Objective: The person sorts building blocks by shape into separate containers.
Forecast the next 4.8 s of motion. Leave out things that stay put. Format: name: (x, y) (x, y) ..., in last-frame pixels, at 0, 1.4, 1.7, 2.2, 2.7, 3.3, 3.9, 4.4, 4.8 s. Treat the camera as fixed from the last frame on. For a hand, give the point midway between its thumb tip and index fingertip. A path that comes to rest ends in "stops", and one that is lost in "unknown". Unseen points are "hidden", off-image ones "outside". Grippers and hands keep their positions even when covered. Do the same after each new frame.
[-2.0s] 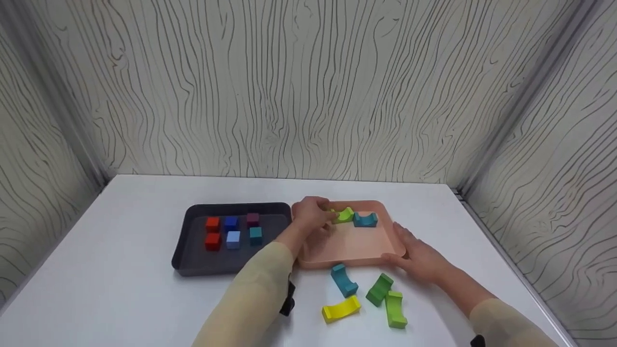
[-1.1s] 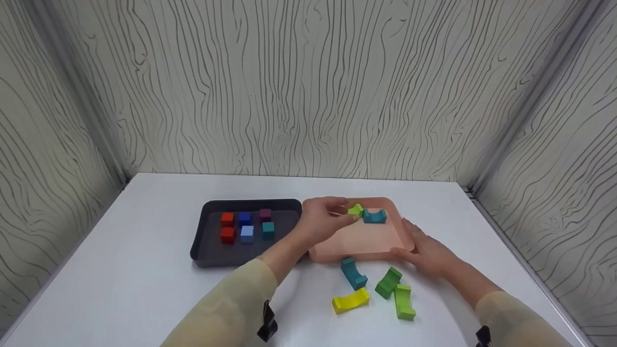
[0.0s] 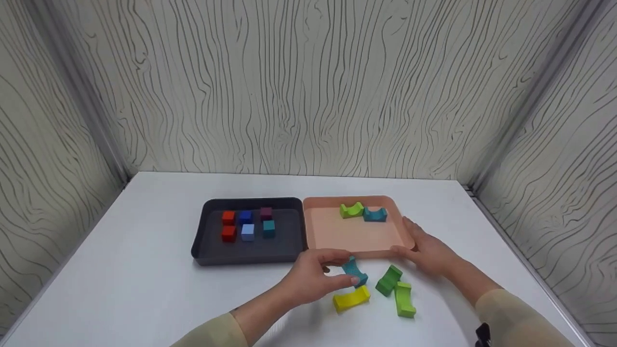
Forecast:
left hand: (364, 273) (352, 310) (352, 311) (352, 310) (351, 311) (351, 311) (350, 309) stops

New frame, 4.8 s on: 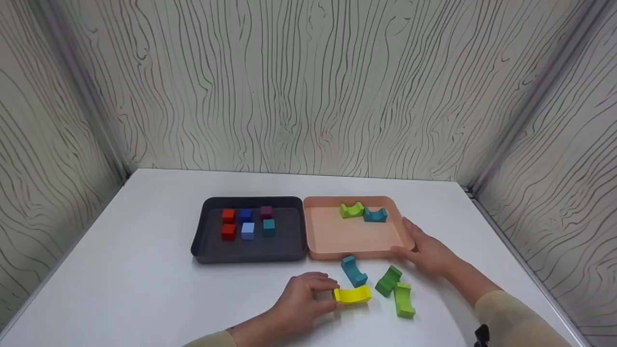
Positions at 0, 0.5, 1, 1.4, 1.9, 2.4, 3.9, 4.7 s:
yellow arch block: (352, 295) (354, 284) (354, 265) (355, 248) (362, 230) (371, 214) (372, 207) (374, 218)
left hand: (350, 304) (352, 294) (353, 274) (353, 257) (359, 239) (368, 224) (372, 216) (372, 226)

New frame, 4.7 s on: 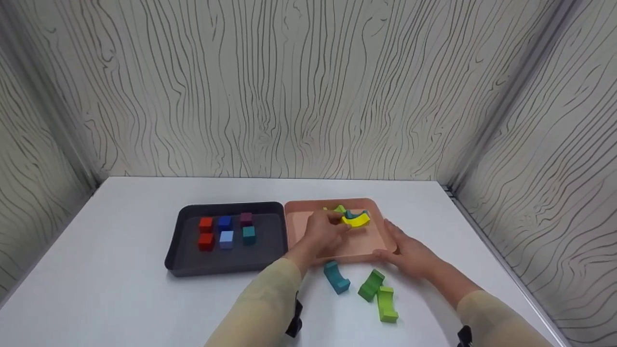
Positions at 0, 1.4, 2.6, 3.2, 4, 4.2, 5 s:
yellow arch block: (356, 221) (361, 230) stops
left hand: (354, 229) (359, 235) (362, 237) (359, 232) (358, 237) (358, 241) (352, 265)

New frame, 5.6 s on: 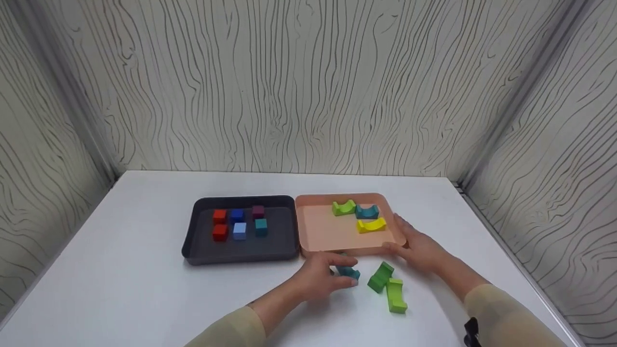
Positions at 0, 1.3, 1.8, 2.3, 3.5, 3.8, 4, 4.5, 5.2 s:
teal arch block: (347, 269) (336, 270) (335, 271) (335, 271) (335, 271) (335, 271) (334, 270) (335, 271) (340, 271)
left hand: (365, 280) (345, 279) (342, 284) (341, 285) (340, 283) stops

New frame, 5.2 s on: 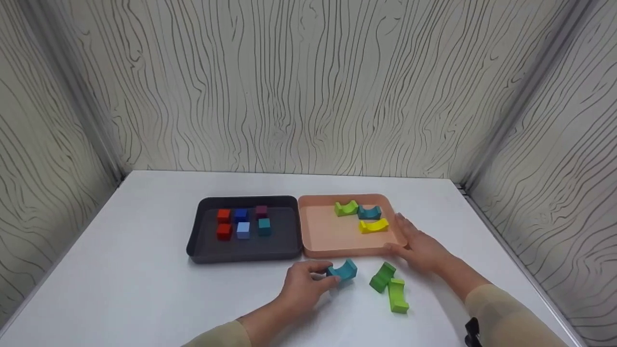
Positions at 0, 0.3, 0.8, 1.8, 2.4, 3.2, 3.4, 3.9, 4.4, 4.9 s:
teal arch block: (342, 271) (347, 269) (345, 239) (348, 206) (348, 205) (348, 214) (347, 215) (347, 219) stops
left hand: (345, 280) (352, 275) (347, 247) (354, 214) (350, 213) (347, 221) (348, 221) (348, 224) (349, 226) (350, 228)

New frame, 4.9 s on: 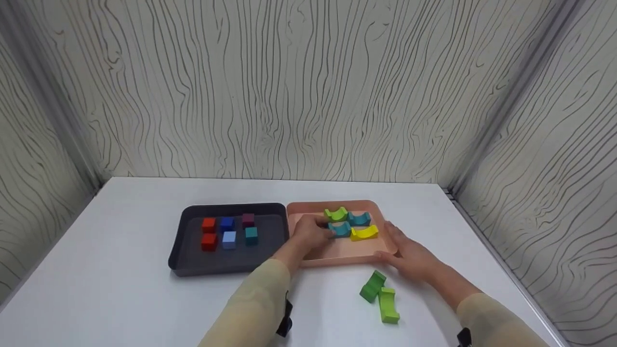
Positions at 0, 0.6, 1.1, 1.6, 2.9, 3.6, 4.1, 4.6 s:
left hand: (339, 235) (341, 235) (342, 220) (354, 225) (374, 294) (379, 292) (381, 294) (381, 297)

